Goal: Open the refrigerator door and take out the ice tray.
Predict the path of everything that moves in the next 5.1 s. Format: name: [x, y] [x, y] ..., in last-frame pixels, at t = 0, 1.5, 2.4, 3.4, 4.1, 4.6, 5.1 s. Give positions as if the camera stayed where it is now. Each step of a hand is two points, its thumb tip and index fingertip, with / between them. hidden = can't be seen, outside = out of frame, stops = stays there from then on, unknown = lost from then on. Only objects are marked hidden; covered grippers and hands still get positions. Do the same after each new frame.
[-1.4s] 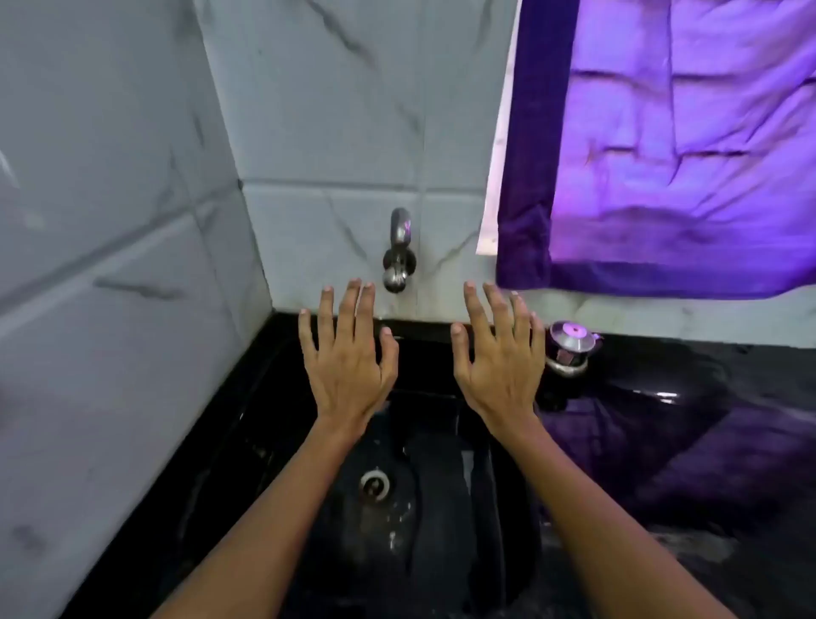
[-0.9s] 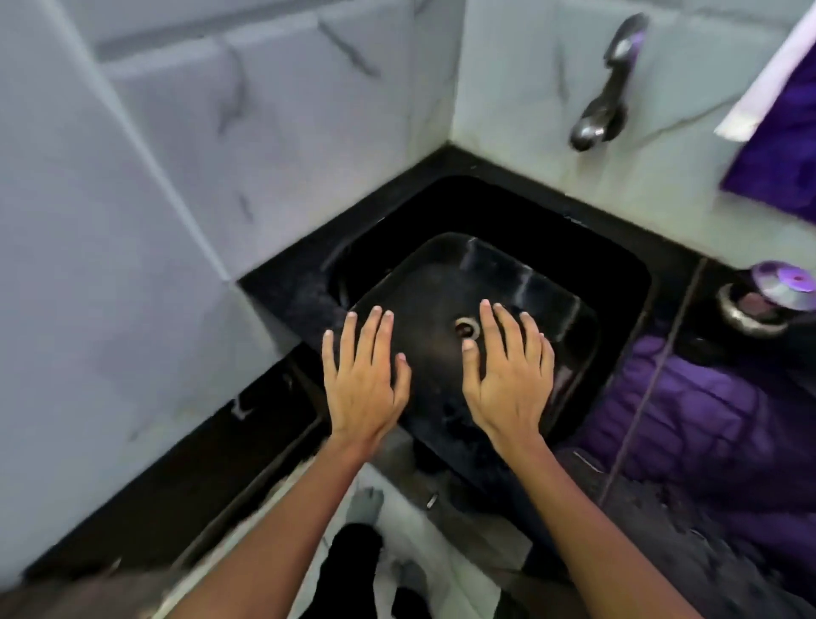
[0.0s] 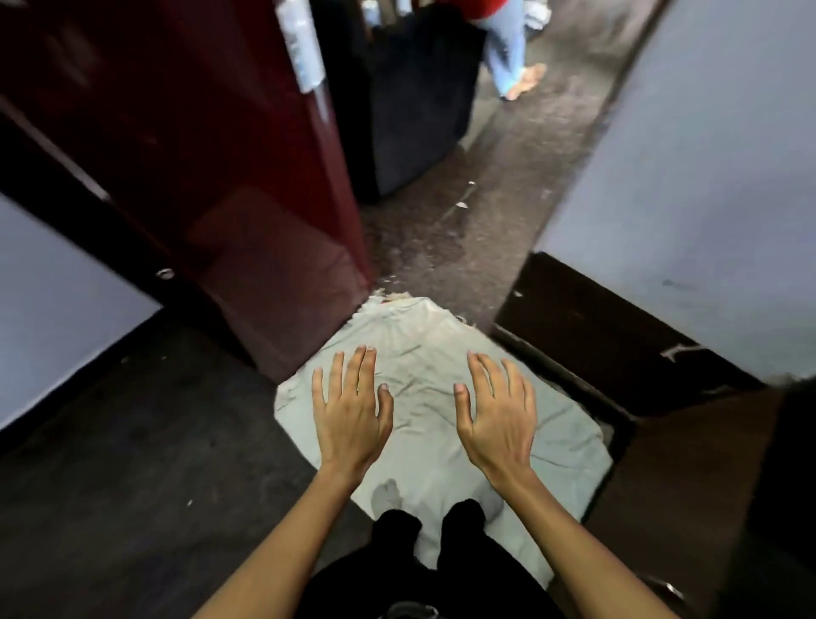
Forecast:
maroon refrigerator door: [210, 140] [148, 105] [190, 120] [323, 170] [404, 146] [407, 152] [403, 160]
left hand: [378, 387]/[365, 356] [114, 215]/[86, 207] [194, 256]/[180, 246] [400, 262]/[343, 259] [530, 192]/[468, 166] [556, 169]/[505, 131] [565, 166]/[514, 126]
right hand: [462, 383]/[473, 358] outside [94, 194]/[81, 200] [440, 163]/[455, 146] [542, 176]/[553, 125] [578, 135]/[587, 89] [583, 126]/[595, 90]

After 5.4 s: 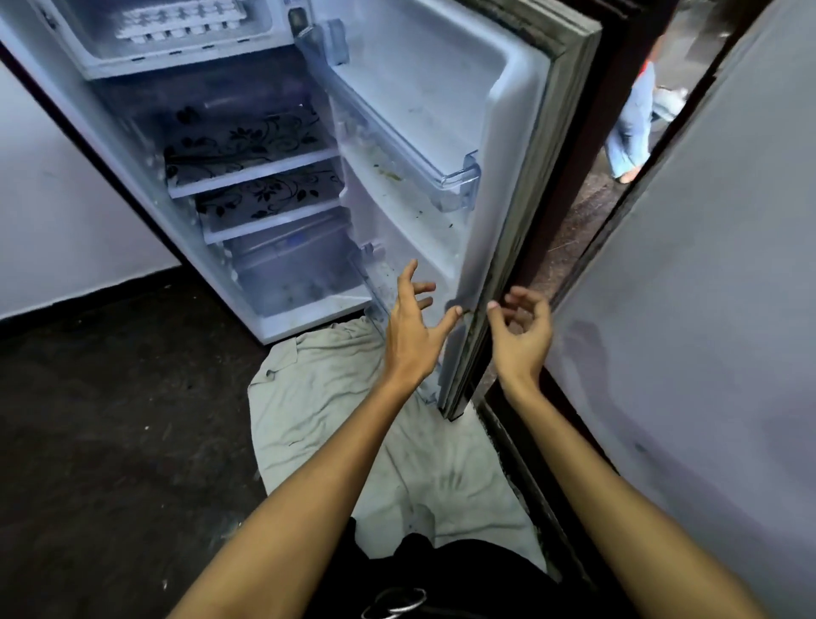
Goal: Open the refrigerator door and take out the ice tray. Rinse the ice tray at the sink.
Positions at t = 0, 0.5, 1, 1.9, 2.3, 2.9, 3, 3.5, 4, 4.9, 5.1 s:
white ice tray: [180, 19] [180, 19] [180, 19] [180, 19] [185, 15] [175, 20] [176, 32] [207, 148] [357, 343] outside outside
left hand: [461, 306]/[415, 259] [281, 324]/[234, 302] [163, 182]/[117, 162] [136, 4]/[100, 9] [154, 8]/[112, 16] [144, 28]/[106, 32] [145, 45]/[111, 47] [167, 170]/[134, 150] [306, 358]/[299, 306] outside outside
right hand: [493, 301]/[512, 290] [335, 295]/[343, 279] [224, 156]/[233, 142] outside outside/[247, 0] [217, 8]/[239, 2] [216, 24]/[236, 19] [259, 160]/[281, 139] [391, 396]/[440, 369] outside unknown

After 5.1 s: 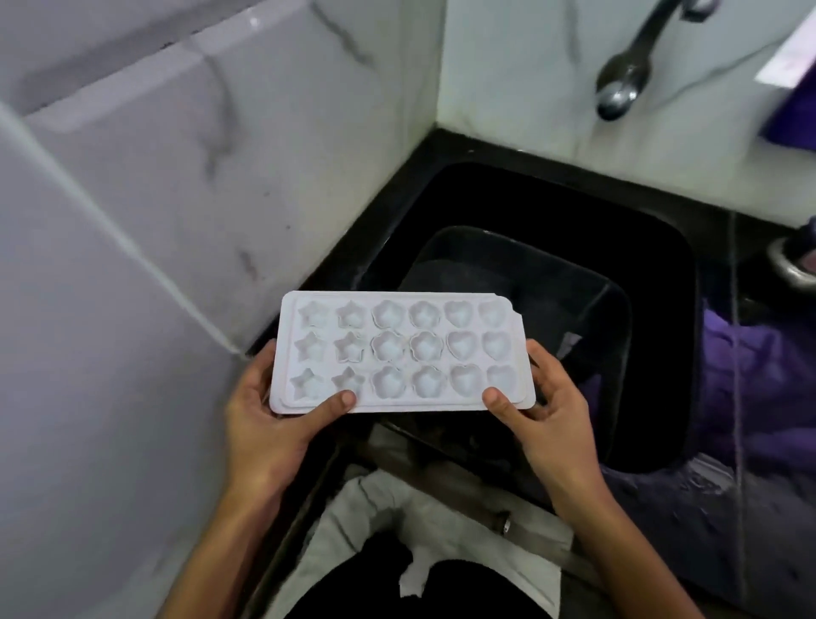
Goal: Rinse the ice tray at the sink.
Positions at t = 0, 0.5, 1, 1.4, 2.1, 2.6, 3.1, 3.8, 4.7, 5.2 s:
white ice tray: [402, 351] [508, 265] [542, 232] [549, 222] [548, 222] [540, 223] [538, 213] [541, 202] [542, 203] [563, 214]
left hand: [354, 404]/[305, 341] [422, 244]/[417, 227] [470, 191]/[472, 191] [480, 182]/[486, 187] [483, 182]/[492, 189] [475, 184]/[486, 190] [474, 173]/[479, 182] [477, 164]/[481, 172] [478, 167]/[486, 172] [497, 175]/[503, 184]
right hand: [486, 396]/[516, 336] [568, 315]/[614, 282] [611, 250]/[646, 242] [629, 82]/[641, 101] [602, 74]/[603, 84] [630, 170]/[646, 172] [529, 199]/[567, 171] [560, 200]/[602, 177] [554, 212]/[599, 180] [569, 196]/[604, 176]

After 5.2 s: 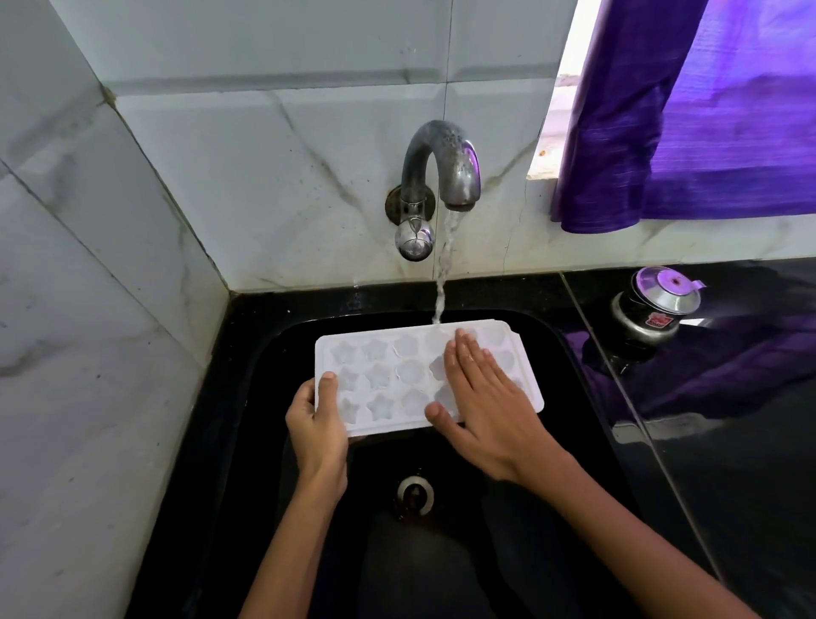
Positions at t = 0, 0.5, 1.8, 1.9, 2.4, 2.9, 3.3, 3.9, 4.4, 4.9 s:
white ice tray: [425, 376] [430, 376] [469, 365] [492, 370] [480, 347] [472, 357] [409, 369] [422, 417] [445, 485] [438, 481]
left hand: [327, 372]/[340, 374] [317, 365]/[345, 369] [366, 351]/[389, 355] [385, 355]/[407, 357] [378, 349]/[402, 341] [371, 354]/[393, 349] [303, 371]/[326, 363] [314, 415]/[341, 413] [320, 468]/[362, 465] [344, 482]/[361, 469]
right hand: [425, 405]/[448, 334] [423, 380]/[428, 326] [442, 386]/[427, 335] [433, 368]/[430, 318] [460, 382]/[463, 331] [408, 393]/[397, 355] [462, 362]/[486, 312] [525, 393]/[516, 379] [553, 485]/[552, 488] [554, 448]/[532, 463]

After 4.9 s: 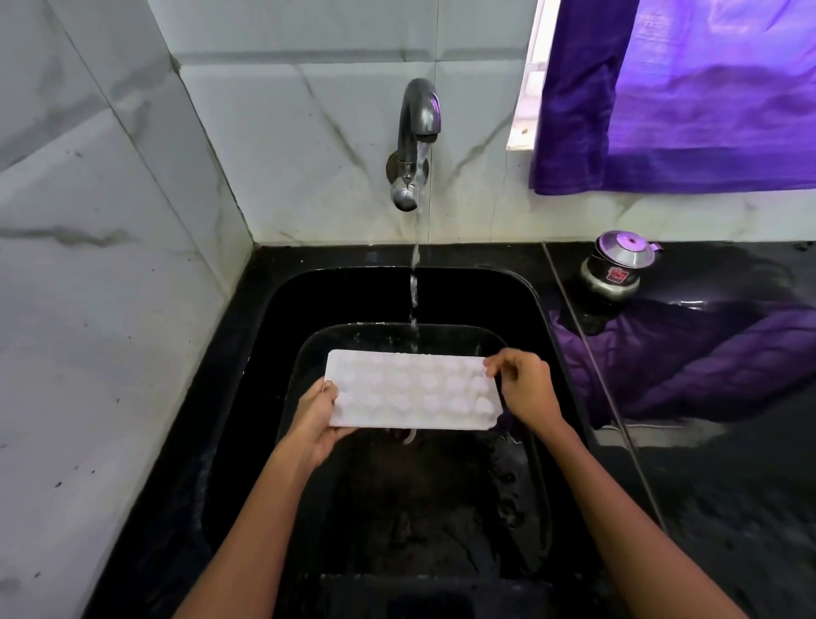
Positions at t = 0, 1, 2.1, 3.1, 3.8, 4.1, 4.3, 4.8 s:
white ice tray: [412, 389] [386, 325] [388, 318] [414, 312] [410, 300] [423, 295] [452, 308] [468, 308]
left hand: [334, 385]/[350, 379] [306, 328]/[314, 321] [311, 322]/[317, 317] [335, 309]/[341, 302] [333, 297]/[337, 292] [347, 296]/[353, 291] [370, 301]/[381, 298] [382, 295]/[393, 293]
right hand: [513, 371]/[490, 376] [388, 329]/[394, 288] [383, 326]/[389, 285] [392, 320]/[400, 276] [405, 310]/[410, 272] [406, 299]/[417, 264] [403, 297]/[420, 261] [409, 286]/[426, 251]

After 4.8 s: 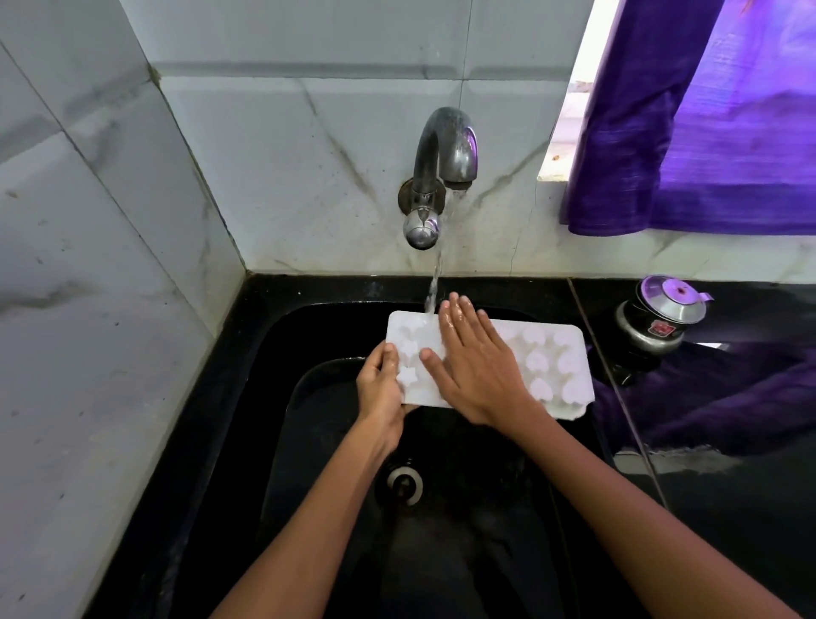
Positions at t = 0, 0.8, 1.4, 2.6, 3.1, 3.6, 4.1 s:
white ice tray: [490, 364] [518, 354] [442, 335] [370, 370] [398, 393] [428, 462] [419, 467]
left hand: [391, 346]/[402, 341] [417, 336]/[439, 332] [358, 327]/[367, 322] [275, 364]/[280, 354] [297, 392]/[317, 394] [324, 439]/[357, 447] [323, 466]/[351, 467]
right hand: [425, 347]/[443, 299] [405, 345]/[403, 312] [439, 353]/[443, 314] [473, 354]/[454, 354] [498, 377]/[481, 363] [519, 460]/[510, 454] [510, 478]/[506, 480]

